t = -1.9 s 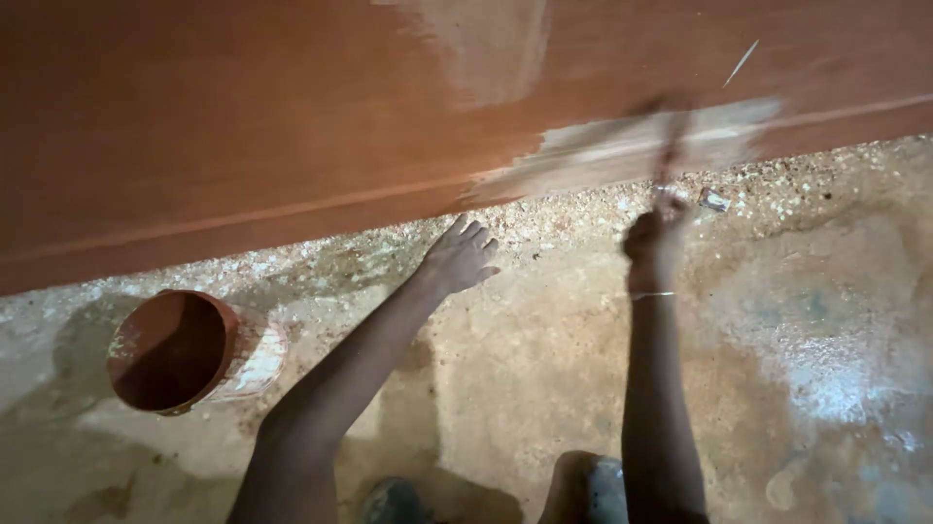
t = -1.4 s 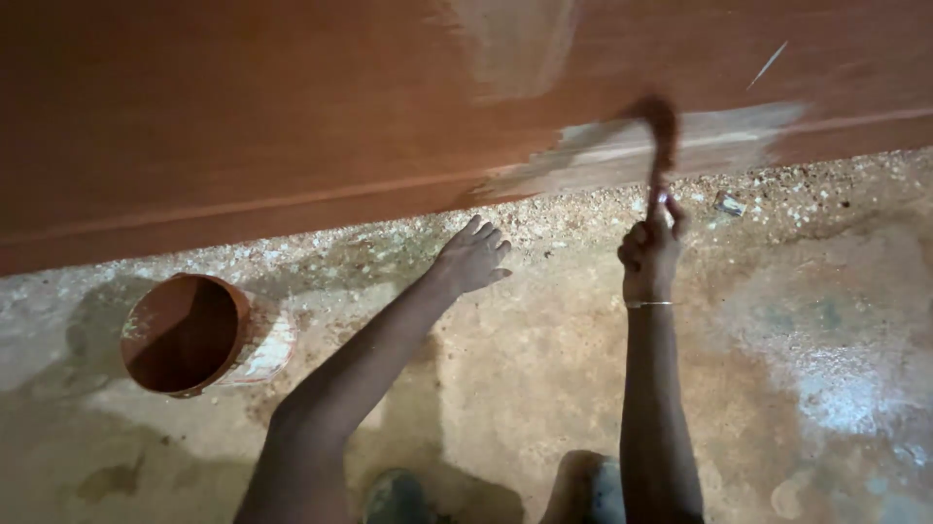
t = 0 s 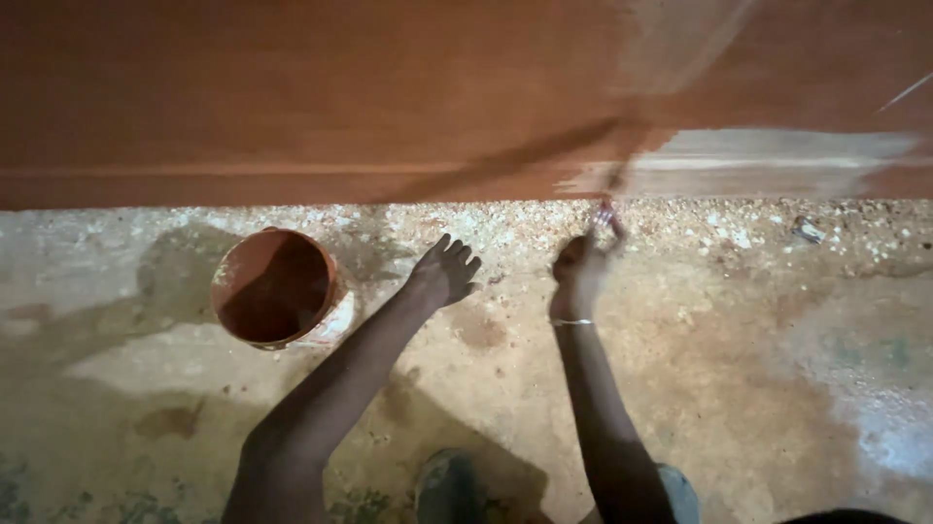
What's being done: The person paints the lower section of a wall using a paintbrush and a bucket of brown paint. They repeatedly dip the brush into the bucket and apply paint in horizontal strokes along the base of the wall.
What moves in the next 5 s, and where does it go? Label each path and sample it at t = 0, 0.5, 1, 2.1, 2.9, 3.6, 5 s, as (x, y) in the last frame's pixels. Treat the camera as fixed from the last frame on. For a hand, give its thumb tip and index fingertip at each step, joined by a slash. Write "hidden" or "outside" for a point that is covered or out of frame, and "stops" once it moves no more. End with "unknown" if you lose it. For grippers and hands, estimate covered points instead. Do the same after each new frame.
paintbrush with red handle: (614, 186) (566, 188) (471, 218) (674, 183) (563, 188) (397, 236) (346, 259)
paint bucket: (281, 290) (281, 290) (281, 290) (281, 290) (281, 290) (281, 290) (342, 261)
left hand: (475, 286)/(476, 259) (481, 282)/(479, 256) (476, 286)/(468, 262) (523, 260)/(537, 223) (539, 284)/(543, 255) (287, 354)/(281, 336) (317, 295)/(322, 279)
right hand: (585, 222)/(604, 209) (567, 226)/(575, 210) (502, 267)/(497, 246) (685, 225)/(677, 216) (583, 249)/(586, 225) (454, 249)/(451, 221) (361, 258)/(385, 242)

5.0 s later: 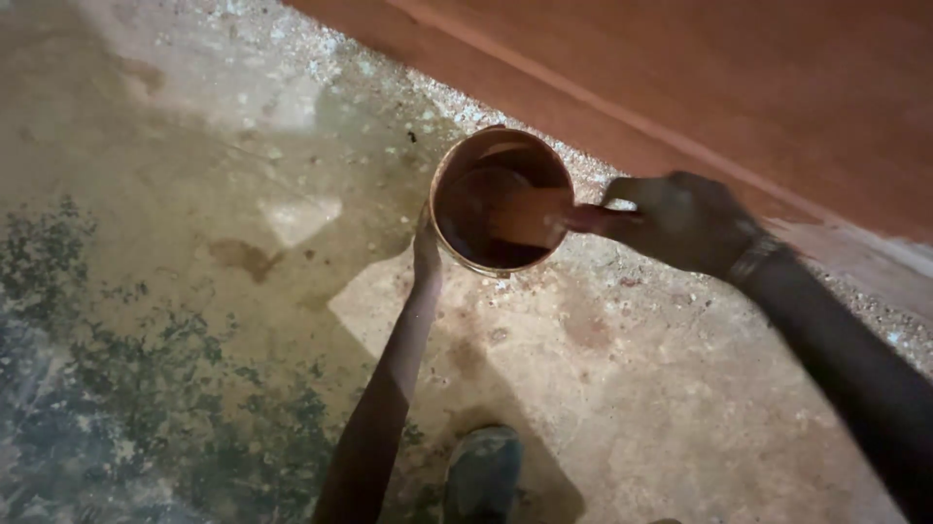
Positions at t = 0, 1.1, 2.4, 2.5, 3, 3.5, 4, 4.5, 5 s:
paintbrush with red handle: (557, 217) (606, 213) (876, 121) (910, 61) (918, 226) outside outside (783, 305) (783, 292)
paint bucket: (501, 201) (499, 199) (467, 207) stops
left hand: (426, 212)/(433, 196) (426, 214)/(433, 195) (668, 132)/(650, 94) (680, 120)/(657, 77) (808, 240)/(778, 168) outside (776, 255)/(774, 209) (698, 259)/(698, 222) (694, 244)/(688, 206)
right hand: (587, 229)/(608, 218) (712, 255)/(704, 228) outside (887, 213)/(877, 204) (931, 291)/(901, 292) outside (878, 405)/(862, 398) (760, 364)/(751, 358) (750, 344)/(740, 343)

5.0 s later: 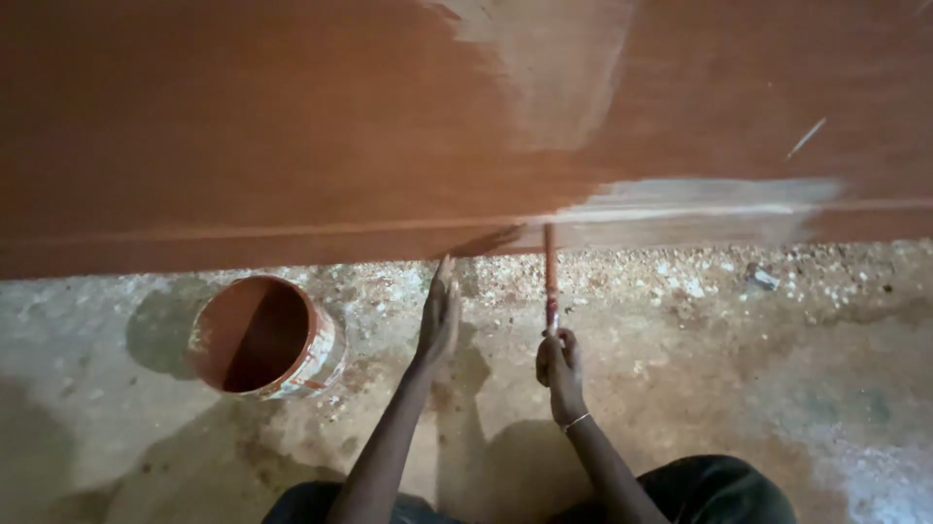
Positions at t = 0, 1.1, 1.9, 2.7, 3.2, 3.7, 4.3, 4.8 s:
paintbrush with red handle: (551, 282) (468, 284) (564, 272) (468, 292) (500, 280) (551, 271) (524, 276) (569, 276)
left hand: (454, 284)/(443, 256) (424, 282)/(418, 262) (428, 283)/(432, 270) (434, 283)/(431, 270) (435, 286)/(440, 274) stops
right hand: (551, 335)/(547, 337) (497, 328)/(490, 331) (553, 316)/(550, 323) (496, 333)/(495, 340) (516, 327)/(514, 325) (544, 316)/(543, 315) (528, 320)/(527, 321) (556, 314)/(556, 323)

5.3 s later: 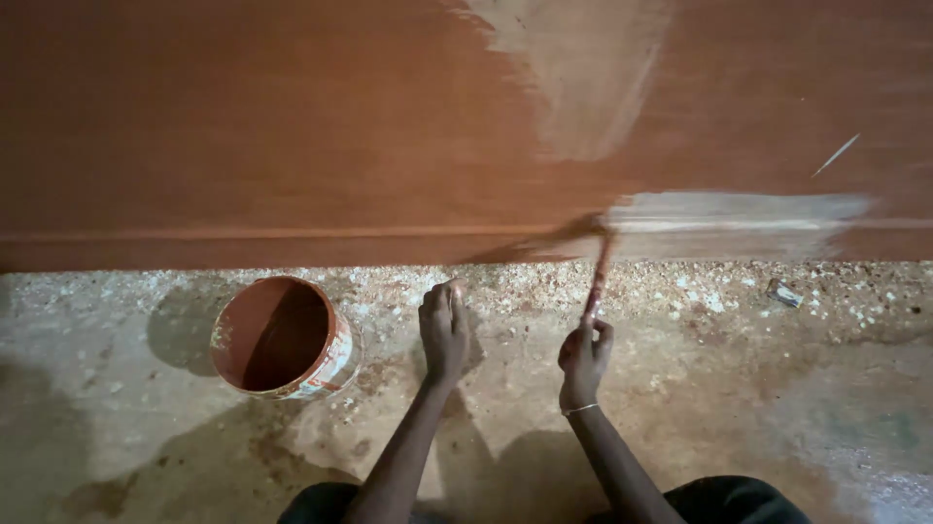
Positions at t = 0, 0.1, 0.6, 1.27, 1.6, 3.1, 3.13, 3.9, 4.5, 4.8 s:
paintbrush with red handle: (599, 279) (601, 274) (594, 275) (607, 283) (535, 284) (573, 277) (548, 281) (486, 298) (491, 294) (637, 278)
right hand: (586, 323)/(585, 326) (581, 325)/(580, 330) (584, 321)/(583, 326) (582, 324)/(582, 327) (555, 324)/(553, 318) (568, 323)/(568, 325) (555, 326)/(555, 328) (523, 338)/(522, 340) (528, 336)/(526, 337) (603, 318)/(604, 323)

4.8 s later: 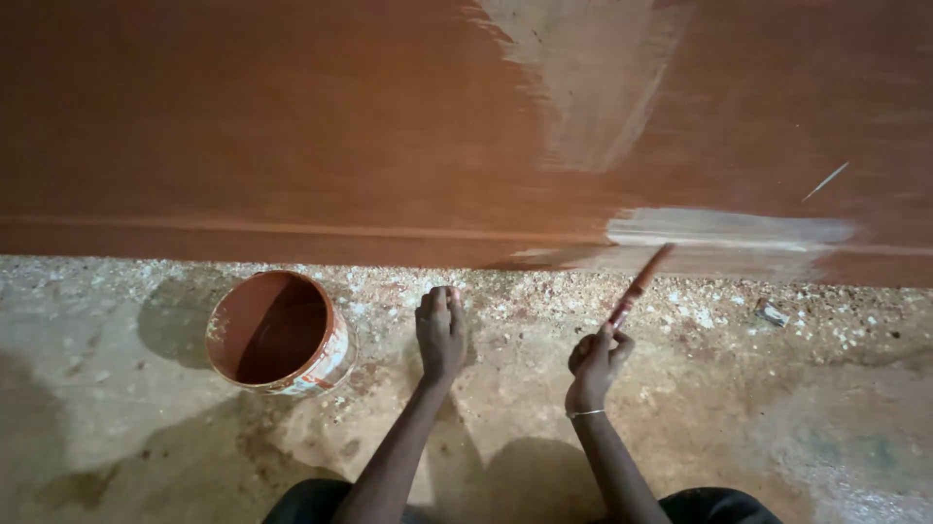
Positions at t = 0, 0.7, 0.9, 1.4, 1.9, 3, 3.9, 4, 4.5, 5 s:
paintbrush with red handle: (636, 288) (586, 276) (498, 287) (531, 272) (627, 285) (444, 282) (579, 279) (614, 280) (535, 260) (487, 264)
left hand: (454, 295)/(454, 296) (456, 297)/(456, 296) (454, 296)/(454, 298) (449, 295)/(451, 297) (411, 286)/(421, 278) (372, 272)/(395, 268) (400, 263)/(404, 252) (403, 264)/(406, 251) (406, 268)/(409, 252) (414, 271)/(417, 256)
right hand: (601, 325)/(602, 330) (581, 322)/(580, 328) (539, 331)/(537, 332) (533, 325)/(535, 322) (593, 327)/(596, 332) (461, 320)/(464, 323) (576, 323)/(577, 326) (596, 323)/(598, 329) (546, 315)/(551, 305) (514, 317)/(514, 318)

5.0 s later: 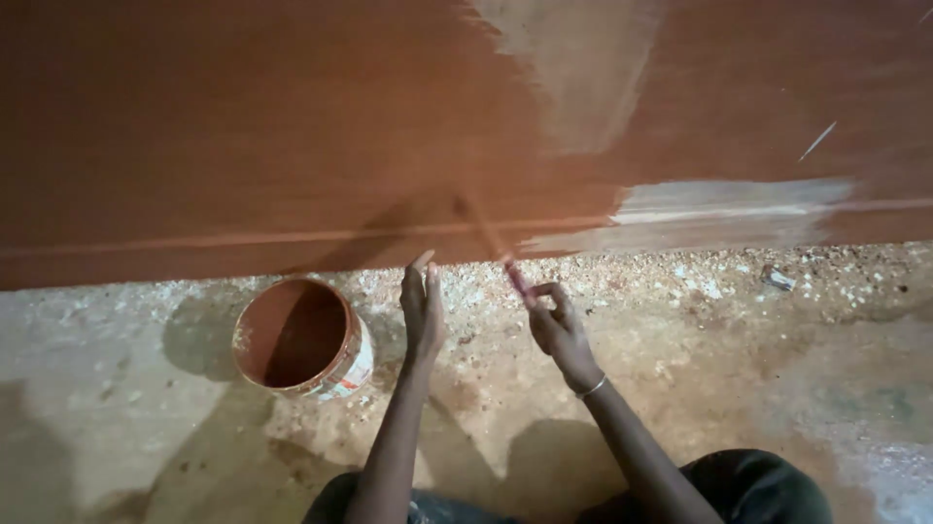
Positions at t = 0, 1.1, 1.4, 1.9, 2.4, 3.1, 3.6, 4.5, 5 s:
paintbrush with red handle: (500, 252) (624, 239) (413, 270) (532, 265) (504, 261) (524, 249) (423, 268) (605, 230) (477, 266)
left hand: (431, 267)/(430, 252) (424, 268)/(425, 254) (386, 266)/(371, 245) (372, 257)/(376, 235) (357, 269)/(368, 243) (358, 266)/(367, 242) (357, 271)/(364, 249) (391, 272)/(400, 251) (395, 272)/(405, 254)
right hand: (532, 300)/(532, 302) (601, 291)/(603, 294) (456, 311)/(456, 312) (528, 307)/(531, 305) (515, 304)/(515, 304) (542, 292)/(540, 297) (467, 312)/(465, 307) (630, 271)/(625, 271) (498, 311)/(502, 309)

